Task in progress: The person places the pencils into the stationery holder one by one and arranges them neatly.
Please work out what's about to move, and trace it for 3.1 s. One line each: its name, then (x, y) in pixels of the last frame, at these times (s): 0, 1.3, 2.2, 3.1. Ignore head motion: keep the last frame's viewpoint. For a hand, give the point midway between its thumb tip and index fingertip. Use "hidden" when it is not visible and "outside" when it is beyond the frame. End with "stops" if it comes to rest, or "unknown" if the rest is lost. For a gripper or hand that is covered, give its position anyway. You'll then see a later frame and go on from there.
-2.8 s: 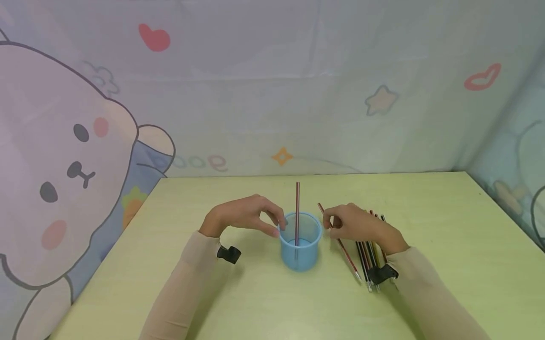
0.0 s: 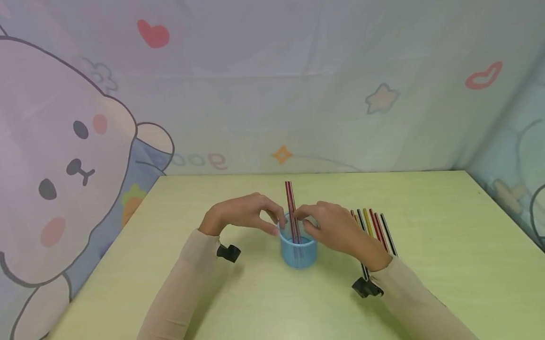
dark blue striped pencil: hidden (359, 251) (344, 257) (342, 244)
right hand: (297, 217) (337, 204) (331, 234) (323, 223)

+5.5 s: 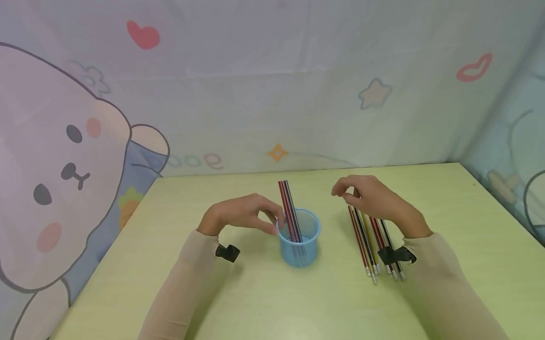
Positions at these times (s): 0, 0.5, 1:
right hand: (333, 195) (343, 215) (340, 224)

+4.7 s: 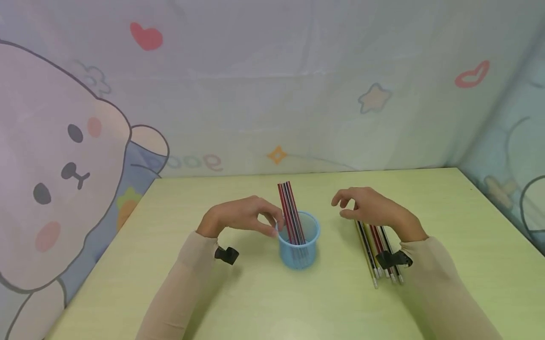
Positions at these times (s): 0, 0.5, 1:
right hand: (331, 207) (356, 229) (347, 229)

